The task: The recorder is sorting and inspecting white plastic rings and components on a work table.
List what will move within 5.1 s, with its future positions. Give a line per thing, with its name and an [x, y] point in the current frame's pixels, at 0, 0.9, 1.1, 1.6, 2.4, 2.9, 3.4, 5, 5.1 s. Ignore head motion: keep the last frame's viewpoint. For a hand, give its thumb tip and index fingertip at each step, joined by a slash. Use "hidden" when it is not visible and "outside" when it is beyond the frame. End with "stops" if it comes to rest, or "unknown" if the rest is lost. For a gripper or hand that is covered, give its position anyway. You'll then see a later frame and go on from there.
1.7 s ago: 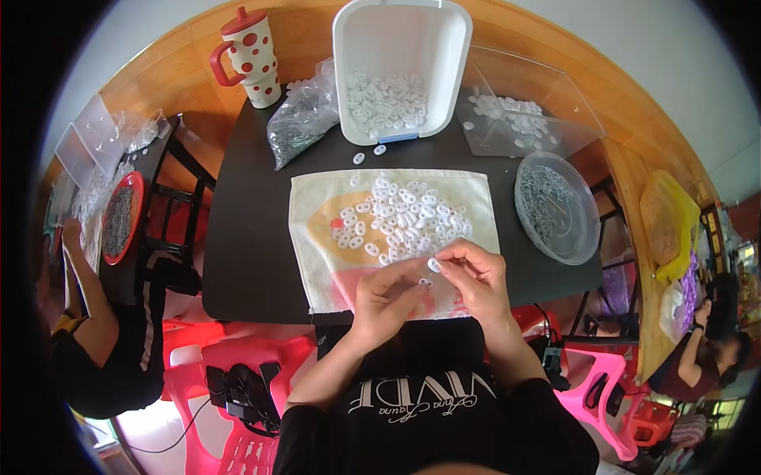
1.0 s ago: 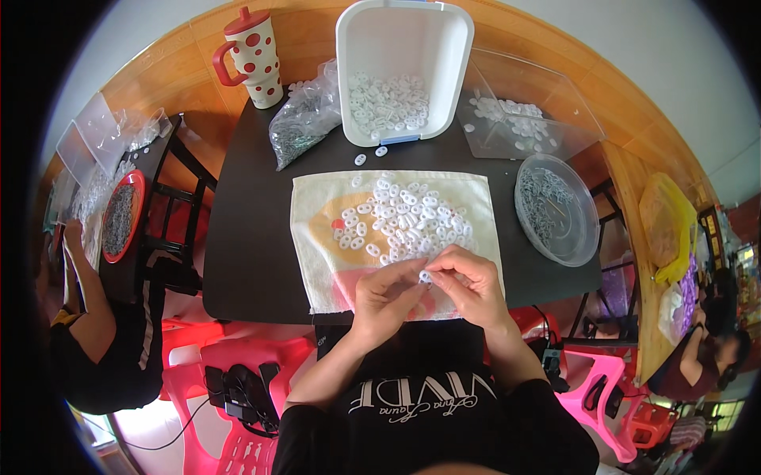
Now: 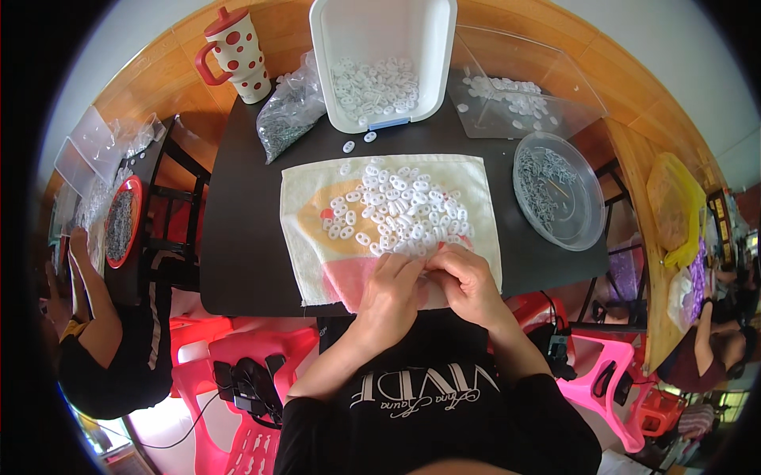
left hand: [409, 280]/[421, 259] [407, 294]/[416, 283] [402, 288]/[416, 274] [416, 288]/[424, 274] [418, 291]/[423, 281] [417, 292]/[420, 288] [387, 264]/[389, 248] [405, 268]/[409, 256] [405, 268]/[410, 254]
right hand: [441, 274]/[429, 267] [432, 304]/[433, 296] [430, 301]/[430, 296] [529, 97]/[530, 98] [429, 212]/[420, 208] [408, 236]/[398, 235] [412, 267]/[405, 261] [458, 246]/[458, 244] [446, 250]/[446, 249]

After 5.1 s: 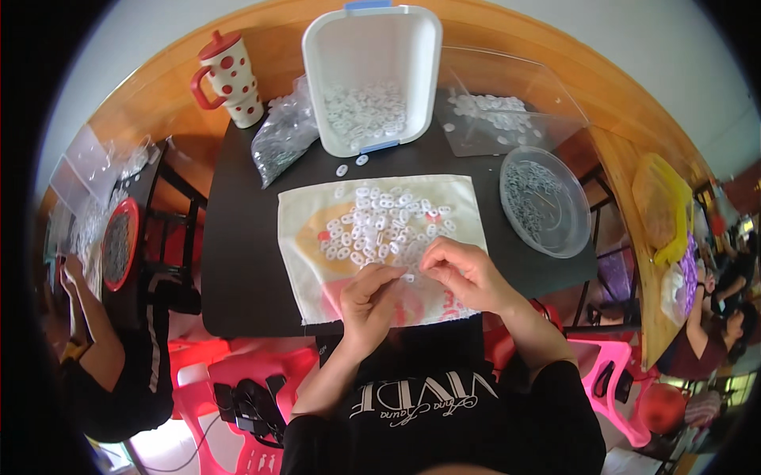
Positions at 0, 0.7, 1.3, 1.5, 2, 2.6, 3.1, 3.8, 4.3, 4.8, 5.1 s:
left hand: [397, 286]/[401, 273] [396, 288]/[397, 270] [392, 283]/[396, 272] [392, 283]/[396, 274] [390, 283]/[385, 259] [389, 281]/[390, 273] stops
right hand: [435, 267]/[435, 266] [410, 273]/[407, 273] [409, 273]/[409, 270] [405, 275]/[407, 273] [401, 272]/[400, 271] [431, 291]/[427, 287] [425, 310]/[422, 300] [410, 273]/[407, 271] [405, 274]/[404, 274] [412, 265]/[408, 264] [406, 275]/[395, 268]

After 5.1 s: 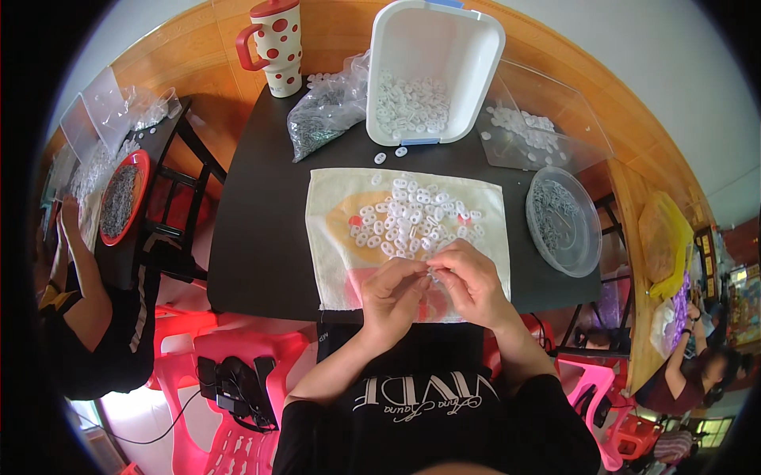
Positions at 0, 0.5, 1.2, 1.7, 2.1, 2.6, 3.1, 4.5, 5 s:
white oval plastic cap: hidden hidden hidden hidden hidden [485, 232] [487, 239] [435, 271] hidden
left hand: [423, 280]/[426, 266] [412, 279]/[420, 265] [408, 275]/[416, 265] [412, 280]/[420, 269] [415, 280]/[423, 270] [424, 282]/[431, 272] [426, 283]/[433, 272] [425, 282]/[430, 257] [427, 292]/[441, 270]
right hand: [440, 271]/[433, 262] [482, 258]/[481, 242] [550, 216]/[547, 213] [557, 227]/[557, 224] [498, 230]/[495, 224] [485, 237]/[483, 226] [488, 243]/[479, 236] [444, 272]/[440, 264] [450, 287]/[440, 279]

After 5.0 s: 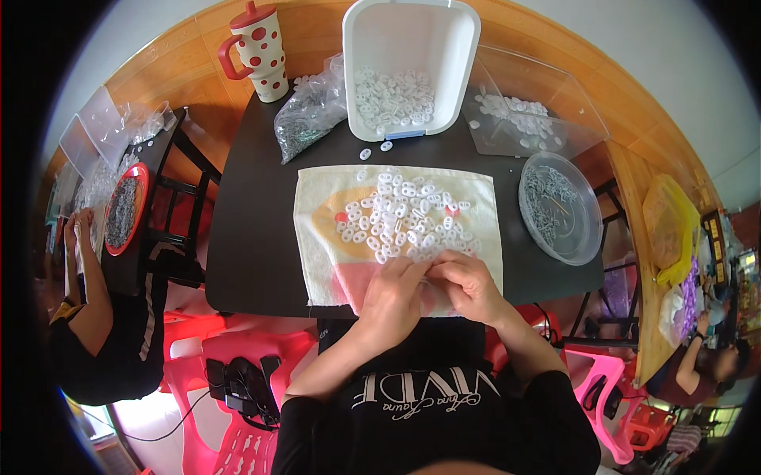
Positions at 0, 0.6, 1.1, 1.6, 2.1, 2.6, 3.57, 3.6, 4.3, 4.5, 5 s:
left hand: [416, 285]/[429, 263] [406, 286]/[415, 275] [402, 299]/[416, 286] [405, 294]/[416, 284] [415, 293]/[427, 282] [415, 289]/[426, 278] [415, 293]/[423, 282] stops
right hand: [440, 279]/[428, 271] [441, 288]/[431, 284] [432, 310]/[431, 303] [434, 301]/[432, 297] [562, 102]/[562, 104] [459, 248]/[445, 232] [455, 232]/[443, 223] [453, 229]/[442, 221] [423, 231]/[412, 226] [379, 227]/[371, 226] [354, 222]/[347, 218]

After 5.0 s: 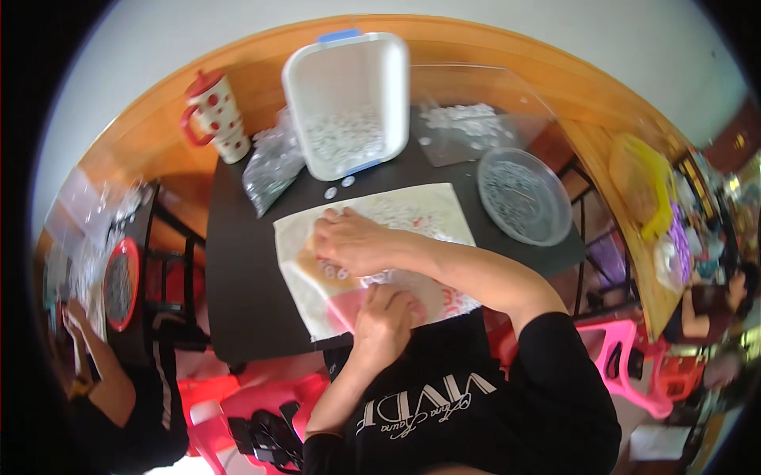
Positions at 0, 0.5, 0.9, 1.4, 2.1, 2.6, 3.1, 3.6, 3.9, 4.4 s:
left hand: [409, 310]/[415, 299] [373, 286]/[374, 272] [400, 284]/[400, 275] [408, 287]/[415, 277] [406, 285]/[408, 270] [406, 284]/[406, 268] [408, 288]/[409, 272] stops
right hand: [338, 256]/[331, 255] [403, 284]/[403, 281] [437, 270]/[431, 266] [457, 282]/[451, 278] [517, 199]/[514, 198] [471, 237]/[469, 235] [425, 271]/[422, 270] stops

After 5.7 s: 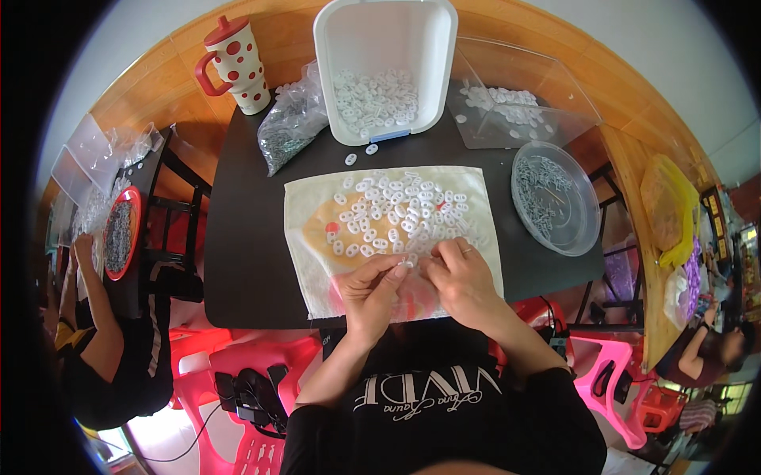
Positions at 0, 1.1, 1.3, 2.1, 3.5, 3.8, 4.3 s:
white oval plastic base: [409, 264] [418, 270] [421, 275] [420, 273] hidden hidden hidden
white oval plastic cap: hidden hidden [438, 253] [417, 268] hidden hidden hidden
left hand: [399, 269]/[402, 256] [411, 279]/[410, 251] [414, 282]/[415, 253] [413, 282]/[414, 255] [395, 292]/[409, 283] [397, 294]/[410, 283] [402, 294]/[407, 289]
right hand: [436, 274]/[430, 267] [453, 283]/[450, 274] [446, 258]/[440, 250] [426, 266]/[423, 262] [428, 300]/[427, 295] stops

